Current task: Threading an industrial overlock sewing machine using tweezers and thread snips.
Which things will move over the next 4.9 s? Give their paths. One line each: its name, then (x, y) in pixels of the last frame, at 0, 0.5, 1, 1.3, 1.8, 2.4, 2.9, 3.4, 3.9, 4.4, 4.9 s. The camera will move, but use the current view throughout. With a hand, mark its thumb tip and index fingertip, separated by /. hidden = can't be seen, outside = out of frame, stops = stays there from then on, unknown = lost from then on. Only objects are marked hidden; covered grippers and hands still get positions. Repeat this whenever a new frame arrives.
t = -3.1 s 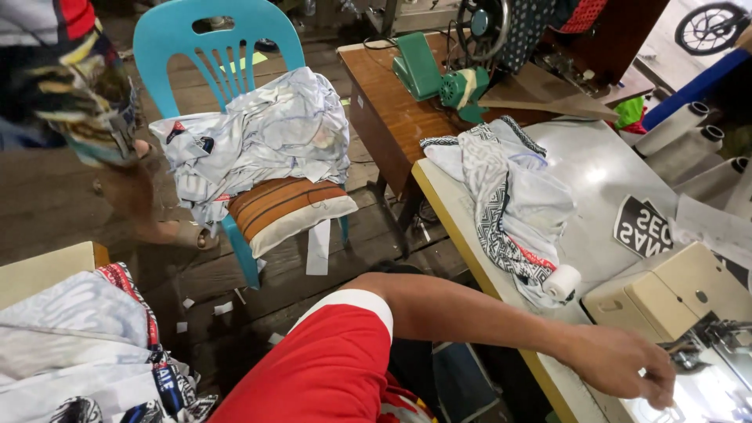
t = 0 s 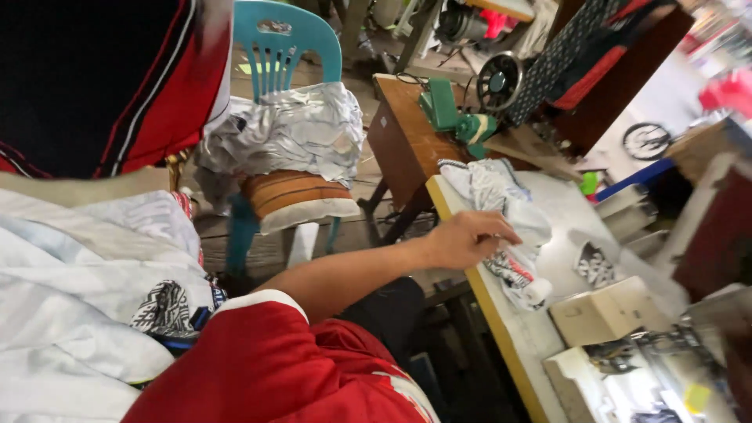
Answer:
white thread strand: hidden hidden hidden hidden hidden hidden hidden hidden hidden outside (580, 418)
left hand: (500, 240)/(517, 241) (254, 31)/outside outside outside outside outside (474, 323)/(533, 316) (554, 349)/(570, 367) (597, 356)/(603, 366) (622, 408)/outside (592, 384)/(588, 380)

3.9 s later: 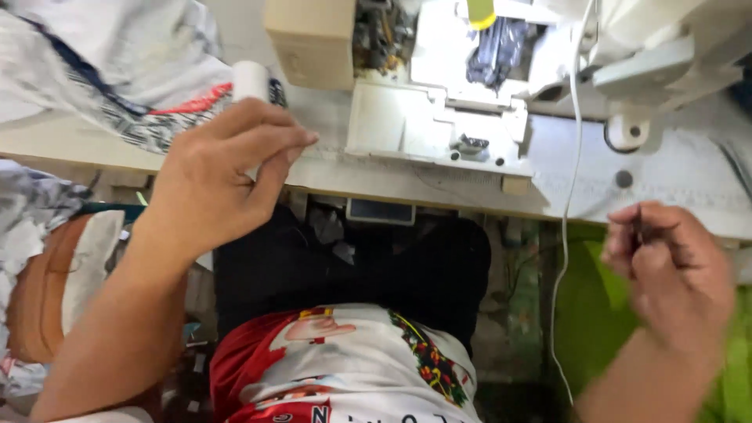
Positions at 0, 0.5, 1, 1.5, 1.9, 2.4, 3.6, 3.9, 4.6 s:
red and black thread snips: (638, 229) (465, 230) (451, 250) (418, 301) (391, 341) (355, 360) (439, 297) (453, 268) (445, 273)
white thread strand: hidden (439, 182) (379, 196) (305, 280) (265, 330) (316, 310) (374, 280) (367, 286) (421, 270)
left hand: (293, 145)/(313, 143) (373, 168)/(411, 165) (348, 148)/(342, 150) (244, 262)/(252, 268) (176, 345)/(183, 349) (281, 319)/(314, 321) (338, 260)/(331, 265) (350, 240)/(359, 242) (385, 236)/(398, 249)
right hand: (644, 243)/(627, 221) (445, 223)/(465, 187) (416, 240)/(413, 241) (380, 294)/(384, 299) (356, 338)/(361, 346) (316, 354)/(326, 357) (413, 308)/(408, 295) (453, 291)/(433, 255) (429, 287)/(437, 282)

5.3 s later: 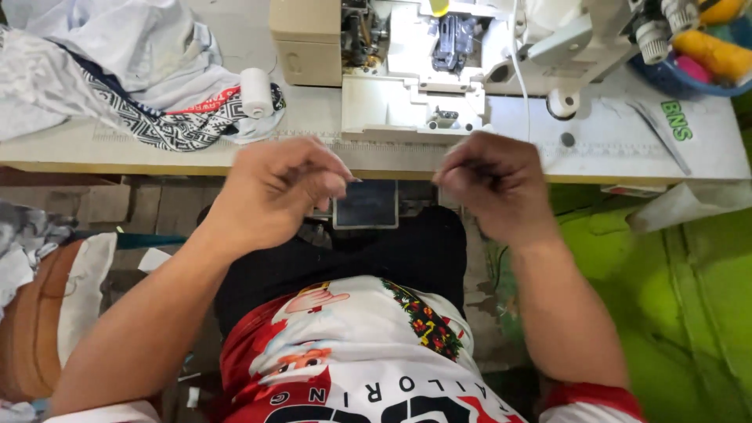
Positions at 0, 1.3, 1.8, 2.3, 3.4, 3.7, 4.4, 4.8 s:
red and black thread snips: (484, 179) (432, 193) (410, 202) (574, 162) (585, 131) stops
metal tweezers: (662, 135) (662, 135) (662, 135) (662, 135) (706, 137) (606, 136) (483, 45) (497, 38)
white thread strand: (382, 180) (292, 218) hidden hidden hidden hidden (450, 48) hidden
left hand: (339, 175)/(344, 184) (258, 226)/(252, 246) (386, 121)/(397, 145) (410, 53)/(415, 61) (416, 55)/(418, 62) (424, 46)/(427, 48) (430, 37)/(441, 42) (391, 45)/(394, 47)
right hand: (445, 172)/(444, 181) (423, 182)/(398, 190) (422, 192)/(393, 184) (539, 152)/(562, 121) (686, 138)/(689, 130) (596, 146)/(594, 126) (502, 78)/(491, 53) (507, 60)/(505, 36)

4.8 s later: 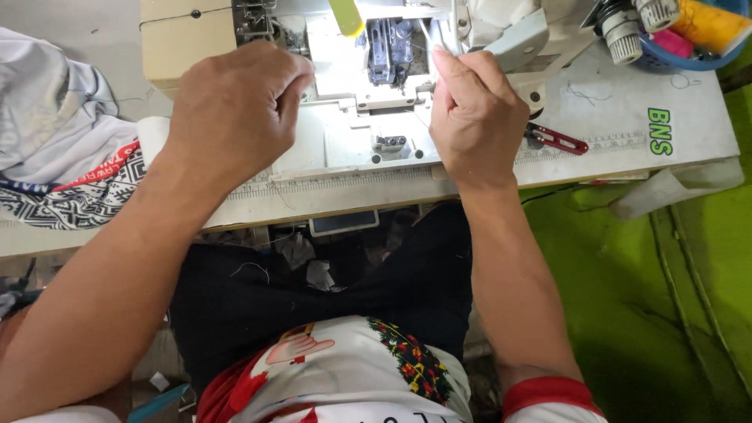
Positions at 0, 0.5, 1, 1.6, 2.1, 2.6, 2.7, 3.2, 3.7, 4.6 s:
metal tweezers: (432, 49) (424, 45) (420, 47) (420, 46) (421, 45) (418, 47) (416, 47) hidden hidden (409, 57)
white thread strand: hidden hidden hidden (384, 72) (382, 66) hidden hidden hidden hidden (357, 61)
left hand: (303, 78)/(308, 79) (296, 59)/(294, 83) (289, 66)/(291, 88) (366, 72)/(360, 80) (366, 68)/(352, 79) (352, 59)/(343, 72) (344, 55)/(341, 65) (327, 31)/(324, 52) (315, 38)/(316, 48) (326, 49)/(327, 60)
right hand: (451, 69)/(442, 45) (455, 70)/(433, 50) (450, 69)/(426, 47) (443, 64)/(426, 46) (430, 55)/(428, 66) (432, 57)/(427, 67) (430, 57)/(424, 60) (445, 70)/(425, 29) (433, 81)/(421, 29) (434, 86)/(417, 72)

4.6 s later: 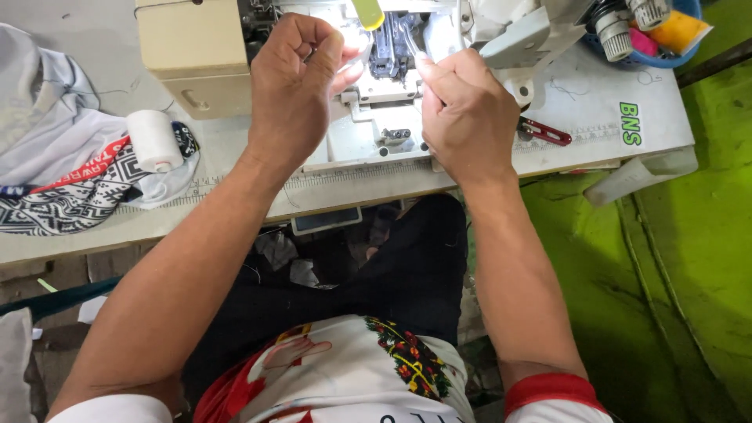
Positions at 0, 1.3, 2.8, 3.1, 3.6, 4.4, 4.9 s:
metal tweezers: (415, 49) (411, 45) (426, 44) (425, 44) (427, 45) (450, 80) (522, 192)
left hand: (336, 39)/(336, 51) (369, 50)/(357, 62) (353, 51)/(351, 59) (354, 57)/(352, 70) (381, 93)/(381, 107) (381, 130)/(387, 138) (329, 179)/(334, 177)
right hand: (434, 79)/(418, 65) (432, 78)/(416, 58) (450, 69)/(432, 45) (451, 76)/(429, 49) (445, 71)/(431, 49) (457, 94)/(455, 67) (490, 186)/(458, 183)

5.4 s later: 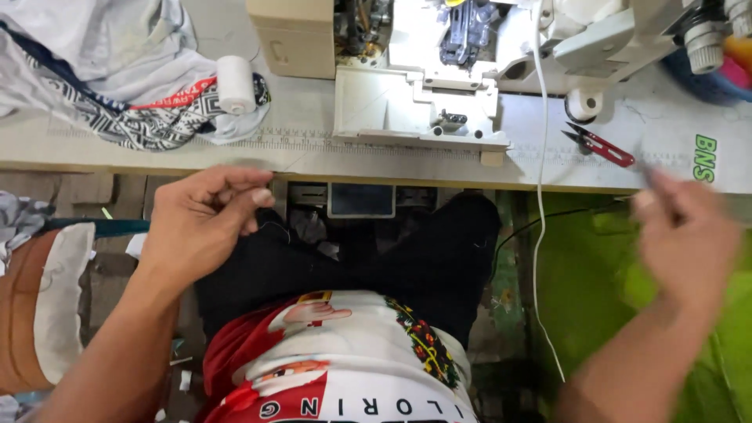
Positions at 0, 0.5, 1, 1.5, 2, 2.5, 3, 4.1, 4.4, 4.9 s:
red and black thread snips: (600, 146) (600, 146) (607, 146) (638, 208) (427, 232) (127, 266) (118, 258) (645, 139) (631, 128) (651, 139)
metal tweezers: (658, 194) (664, 118) (641, 110) (641, 110) (641, 110) (641, 110) (641, 110) (641, 110) (641, 110) (680, 128)
white thread strand: (288, 172) (244, 225) (207, 235) (175, 230) (133, 222) (97, 230) (104, 230) hidden hidden hidden
left hand: (263, 191)/(269, 178) (236, 253)/(247, 252) (182, 256)/(193, 257) (145, 251)/(149, 244) (93, 247)/(93, 235) (75, 245)/(57, 241) (78, 248)/(55, 251) (216, 118)/(219, 111) (322, 119)/(326, 109) (324, 113)/(325, 116)
right hand: (647, 197)/(652, 168) (668, 126)/(665, 110) (616, 148)/(619, 134) (640, 185)/(624, 171) (283, 238)/(265, 260) (151, 249)/(151, 276) (143, 244)/(144, 271) (644, 149)/(655, 130) (624, 135)/(639, 117) (720, 153)/(702, 153)

